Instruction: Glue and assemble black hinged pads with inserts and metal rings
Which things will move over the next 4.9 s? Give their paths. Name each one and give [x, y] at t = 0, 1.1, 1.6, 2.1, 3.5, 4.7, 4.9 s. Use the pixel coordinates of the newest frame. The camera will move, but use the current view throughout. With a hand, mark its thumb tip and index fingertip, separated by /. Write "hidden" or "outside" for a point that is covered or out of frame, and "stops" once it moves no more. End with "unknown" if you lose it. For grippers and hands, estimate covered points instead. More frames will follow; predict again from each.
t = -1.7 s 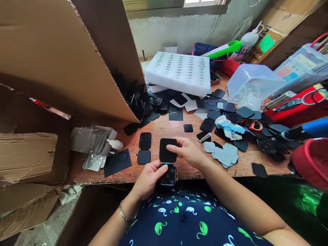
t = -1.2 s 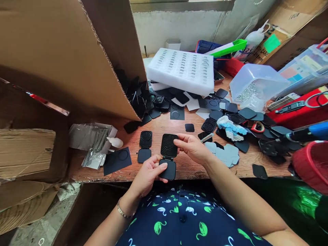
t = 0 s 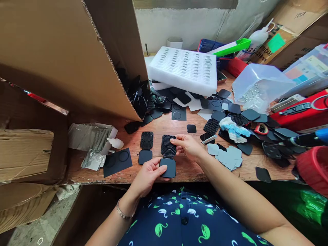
black hinged pad: [168, 157] [157, 150] stops
black hinged pad: hidden [165, 104] [190, 155] [190, 165] [176, 159] [169, 150] [169, 150]
left hand: [170, 166]/[169, 166] [154, 152]/[157, 139] [170, 153]/[175, 142] [187, 167]/[185, 164] [180, 168]/[181, 168] [163, 155]/[167, 143] [165, 157]/[168, 142]
right hand: [168, 140]/[172, 143] [167, 106]/[172, 110] [195, 151]/[193, 160] [187, 144]/[184, 148] [178, 140]/[183, 150] [168, 140]/[173, 137] [170, 136]/[174, 133]

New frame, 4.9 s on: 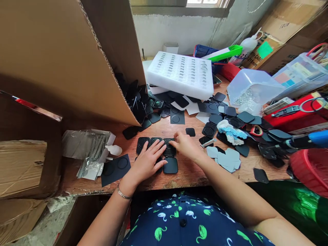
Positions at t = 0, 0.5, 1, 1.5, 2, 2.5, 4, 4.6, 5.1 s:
black hinged pad: hidden [160, 115] [173, 161] [186, 174] [177, 162] [175, 160] [190, 159] [187, 155] [187, 156]
left hand: [166, 162]/[168, 147] [169, 159]/[169, 147] [183, 158]/[183, 151] [189, 170]/[195, 176] [171, 156]/[182, 155] [172, 155]/[183, 157] [187, 170]/[184, 164] [186, 169]/[190, 159] [199, 157]/[201, 146]
right hand: [170, 141]/[174, 137] [164, 111]/[166, 114] [198, 171]/[192, 163] [185, 155]/[183, 161] [189, 181]/[184, 171] [199, 179]/[199, 180] [187, 150]/[187, 144] [194, 153]/[190, 147] [219, 157]/[220, 150]

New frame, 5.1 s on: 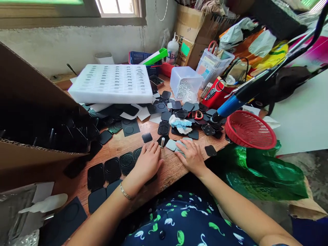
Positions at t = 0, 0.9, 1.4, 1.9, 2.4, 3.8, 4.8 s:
black hinged pad: hidden hidden hidden hidden [103, 140] [154, 169] [160, 163]
left hand: [161, 159]/[161, 146] [163, 155]/[161, 141] [157, 158]/[157, 146] [138, 173]/[139, 158] [127, 177]/[128, 164] [146, 159]/[156, 159] [142, 173]/[140, 160]
right hand: [177, 151]/[176, 143] [160, 139]/[161, 140] [163, 139]/[162, 138] [134, 134]/[130, 130] [104, 146]/[102, 133] [168, 176]/[170, 173] [162, 170]/[164, 174]

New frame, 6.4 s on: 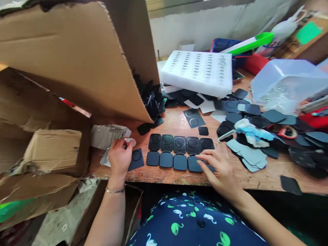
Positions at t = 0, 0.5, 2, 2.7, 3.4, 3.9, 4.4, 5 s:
small white glue bottle: [129, 143] [218, 158] [223, 151] [228, 148] [224, 141] [221, 140] [227, 142] [209, 147]
left hand: [132, 140]/[130, 142] [212, 165]/[210, 156] [207, 168]/[209, 157] [207, 167]/[209, 157] [207, 168]/[209, 157] [206, 168]/[208, 157] [206, 169]/[209, 157] [196, 168]/[196, 156]
right hand: [200, 162]/[195, 159] [218, 159]/[211, 155] [216, 150]/[217, 149] [220, 146]/[222, 148] [217, 141]/[218, 140] [215, 139]/[215, 139] [221, 141]/[222, 140] [203, 147]/[205, 147]

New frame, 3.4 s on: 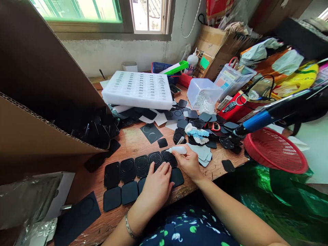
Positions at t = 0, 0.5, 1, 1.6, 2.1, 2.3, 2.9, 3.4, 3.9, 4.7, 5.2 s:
small white glue bottle: [178, 150] [176, 149] [180, 150] [168, 160] [169, 151] [163, 147] [163, 153] [151, 162] [151, 151] [145, 157] [134, 165]
left hand: [172, 181]/[173, 168] [172, 181]/[172, 168] [172, 183]/[172, 168] [163, 186]/[161, 172] [163, 186]/[161, 171] [163, 186]/[162, 172] [159, 188]/[158, 172] [151, 189]/[149, 176] [150, 189]/[149, 176] [143, 191]/[141, 178] [135, 191]/[134, 179]
right hand: [173, 151]/[174, 149] [171, 150]/[172, 150] [175, 151]/[176, 149] [163, 162]/[164, 161] [162, 154]/[165, 153] [158, 149]/[162, 149] [156, 155]/[159, 154] [145, 166]/[149, 165] [145, 154]/[150, 153] [138, 160]/[144, 159] [128, 170]/[133, 168]

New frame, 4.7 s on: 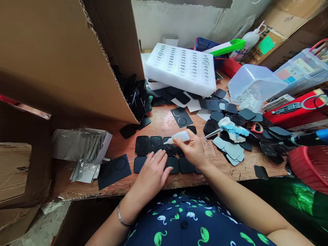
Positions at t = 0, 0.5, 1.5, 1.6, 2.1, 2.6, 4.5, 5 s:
small white glue bottle: [179, 137] [167, 143] [168, 131] [165, 134] [151, 141] [152, 129] hidden hidden
white foam tray of metal rings: [181, 66] [181, 66] [181, 66] [181, 66] [181, 66] [181, 66] [181, 66] [188, 68]
left hand: [169, 167]/[168, 155] [161, 165]/[160, 155] [162, 166]/[159, 154] [159, 165]/[156, 153] [150, 165]/[147, 155] [151, 164]/[147, 154] [141, 144]/[132, 137] [159, 65]/[160, 70]
right hand: [173, 139]/[176, 140] [161, 145]/[164, 145] [161, 133]/[167, 135] [158, 136]/[164, 137] [146, 144]/[150, 145] [145, 130]/[152, 132] [237, 105]/[234, 105] [213, 79]/[212, 77]

